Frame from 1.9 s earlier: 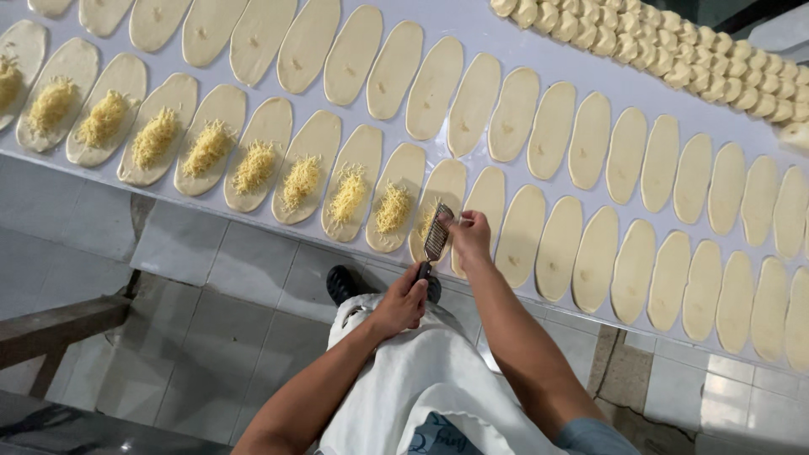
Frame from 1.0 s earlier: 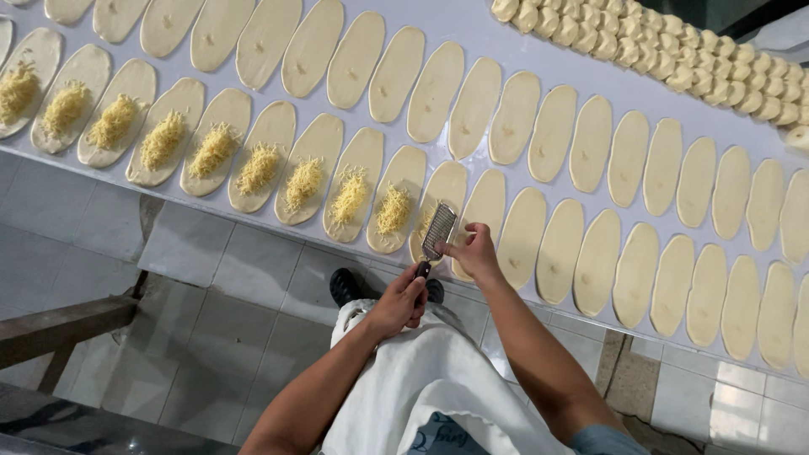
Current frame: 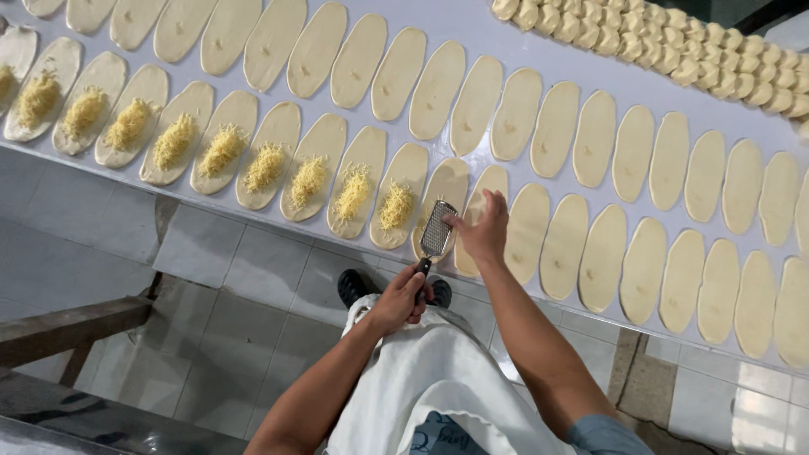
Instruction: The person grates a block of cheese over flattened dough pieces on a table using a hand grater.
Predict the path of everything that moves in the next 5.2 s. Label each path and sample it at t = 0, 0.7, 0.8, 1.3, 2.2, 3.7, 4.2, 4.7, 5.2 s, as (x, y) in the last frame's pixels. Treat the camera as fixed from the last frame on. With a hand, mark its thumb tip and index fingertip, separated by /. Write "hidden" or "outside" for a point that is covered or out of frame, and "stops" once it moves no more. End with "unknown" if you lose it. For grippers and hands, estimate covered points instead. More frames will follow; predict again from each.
metal hand grater with black handle: (435, 235) (432, 242) (433, 241) (428, 236) (430, 238) (373, 254) (148, 306) (43, 337) (152, 448)
yellow block of cheese: hidden hidden hidden hidden hidden outside outside (32, 410) (228, 452)
left hand: (420, 274)/(429, 269) (413, 270)/(429, 274) (413, 266)/(431, 273) (414, 256)/(428, 265) (417, 261)/(430, 264) (356, 300)/(379, 304) (175, 360)/(186, 353) (78, 382)/(43, 404) (216, 441)/(206, 449)
right hand: (446, 220)/(482, 194) (454, 209)/(461, 191) (448, 208)/(451, 193) (442, 247)/(437, 239) (446, 231)/(443, 214) (421, 226)/(423, 218) (377, 223)/(380, 199) (259, 291)/(247, 263) (307, 385)/(278, 324)

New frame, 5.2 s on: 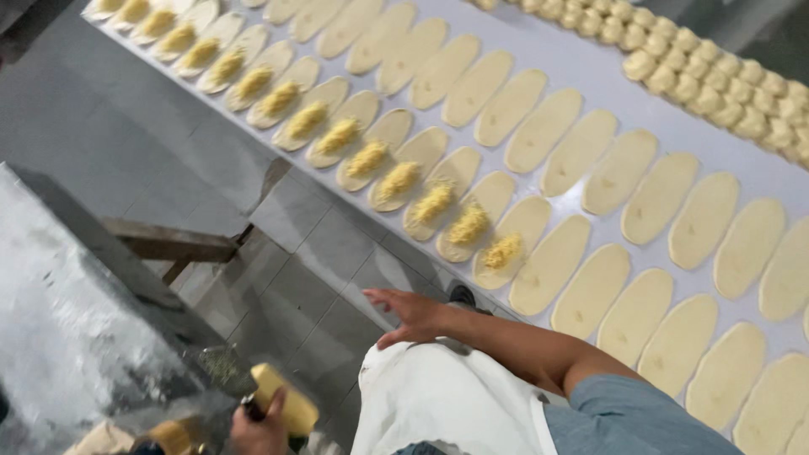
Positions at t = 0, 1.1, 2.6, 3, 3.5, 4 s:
metal hand grater with black handle: (229, 375) (526, 242) (539, 251) (532, 248) (530, 245) (538, 242)
yellow block of cheese: (286, 401) (541, 275) (565, 295) (558, 266) (547, 276) (562, 255)
left hand: (281, 385)/(268, 392) (510, 277)/(508, 261) (522, 286)/(521, 262) (519, 289)/(515, 264) (517, 282)/(514, 259) (523, 283)/(521, 261)
right hand: (382, 350)/(366, 291) (551, 262)/(546, 248) (572, 280)/(570, 262) (565, 253)/(561, 239) (555, 255)/(550, 242) (567, 243)/(561, 234)

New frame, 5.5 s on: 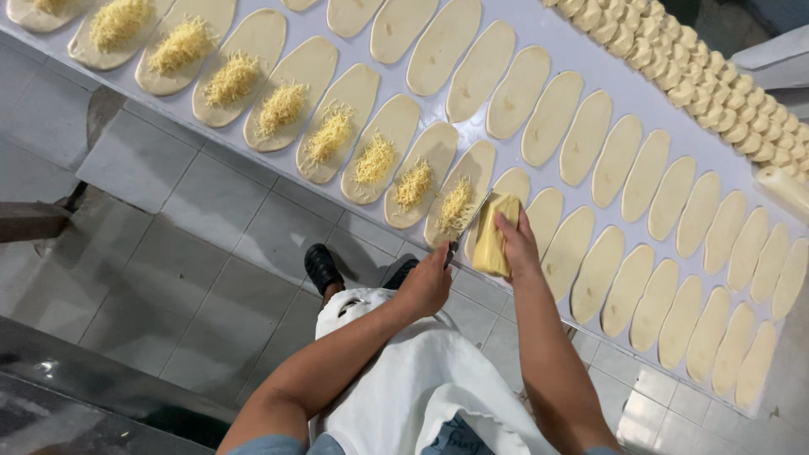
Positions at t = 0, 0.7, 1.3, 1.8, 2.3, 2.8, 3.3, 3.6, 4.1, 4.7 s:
metal hand grater with black handle: (465, 226) (468, 226) (477, 221) (490, 230) (488, 226) (486, 234) (489, 233) (482, 234) (486, 243) (490, 247)
yellow block of cheese: (496, 235) (494, 240) (515, 240) (514, 241) (510, 251) (504, 271) (518, 246) (503, 269) (523, 248) (508, 301)
left hand: (449, 270)/(445, 242) (450, 271)/(447, 241) (455, 271)/(452, 237) (468, 276)/(465, 249) (470, 276)/(467, 247) (469, 277)/(463, 248) (465, 281)/(462, 251) (461, 279)/(458, 248) (461, 289)/(460, 258) (468, 294)/(469, 264)
right hand: (495, 221)/(506, 204) (491, 227)/(508, 207) (517, 222)/(531, 200) (511, 226)/(524, 205) (504, 236)/(518, 207) (501, 245)/(515, 217) (511, 235)/(528, 213) (499, 245)/(513, 221) (524, 229)/(533, 210) (514, 292)/(510, 262)

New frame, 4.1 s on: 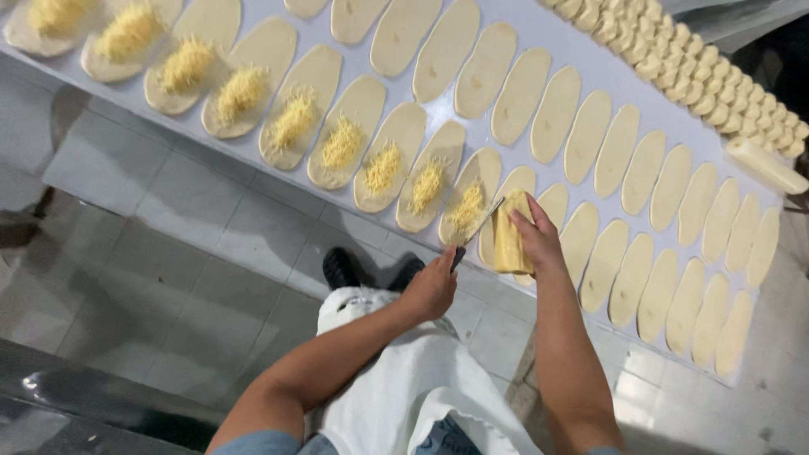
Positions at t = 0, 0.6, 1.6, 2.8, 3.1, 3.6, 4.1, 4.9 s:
yellow block of cheese: (512, 233) (500, 285) (503, 232) (517, 233) (506, 245) (516, 235) (531, 245) (488, 276)
right hand: (513, 214)/(521, 195) (506, 275)/(500, 247) (491, 241)/(506, 206) (499, 238)/(515, 203) (491, 247)/(506, 212) (497, 236)/(514, 201) (539, 223)/(526, 210) (506, 246)/(494, 238)

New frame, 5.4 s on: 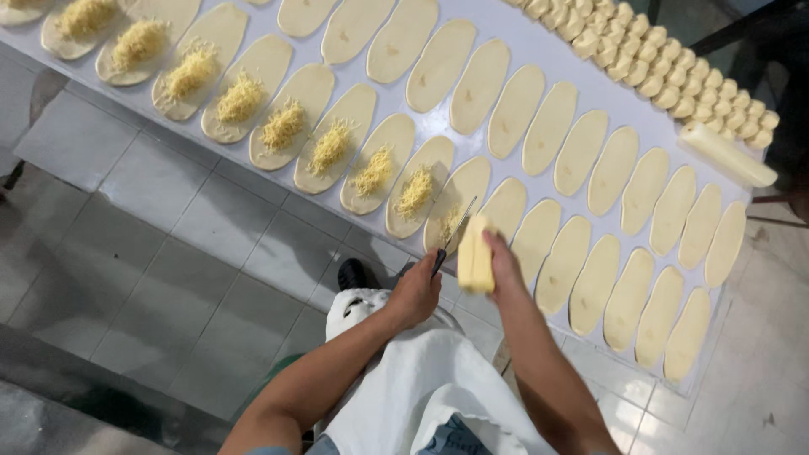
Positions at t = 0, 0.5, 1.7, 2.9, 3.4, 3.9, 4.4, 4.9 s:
metal hand grater with black handle: (454, 231) (458, 234) (466, 232) (465, 245) (469, 238) (473, 232) stops
yellow block of cheese: (477, 254) (487, 238) (494, 249) (484, 275) (497, 245) (498, 254) (495, 266) (505, 242)
left hand: (437, 277)/(433, 251) (442, 277)/(438, 249) (449, 274)/(444, 246) (450, 286)/(447, 263) (452, 285)/(450, 260) (455, 277)/(452, 250) (456, 281)/(453, 254) (460, 281)/(457, 254)
right hand: (485, 233)/(478, 228) (495, 218)/(488, 215) (502, 226)/(496, 221) (482, 258)/(496, 240) (492, 234)/(508, 219) (494, 238)/(507, 217) (492, 244)/(504, 221) (501, 231)/(512, 212)

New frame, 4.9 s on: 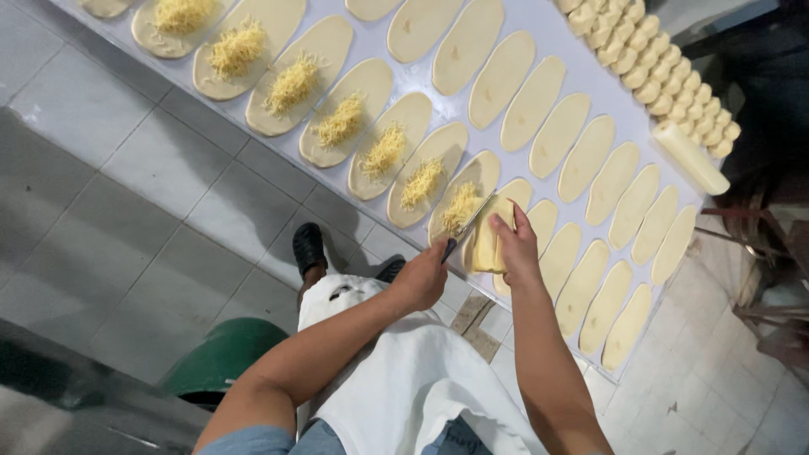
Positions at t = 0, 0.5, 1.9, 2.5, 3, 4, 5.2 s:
metal hand grater with black handle: (468, 224) (472, 228) (457, 235) (467, 228) (470, 222) (482, 236) (456, 227)
yellow block of cheese: (492, 235) (507, 247) (482, 245) (478, 260) (493, 235) (522, 260) (468, 253)
right hand: (491, 224)/(503, 206) (514, 232)/(525, 214) (483, 229)/(493, 216) (480, 234)/(488, 217) (491, 222)/(502, 208) (545, 245)/(525, 233) (457, 246)/(483, 215)

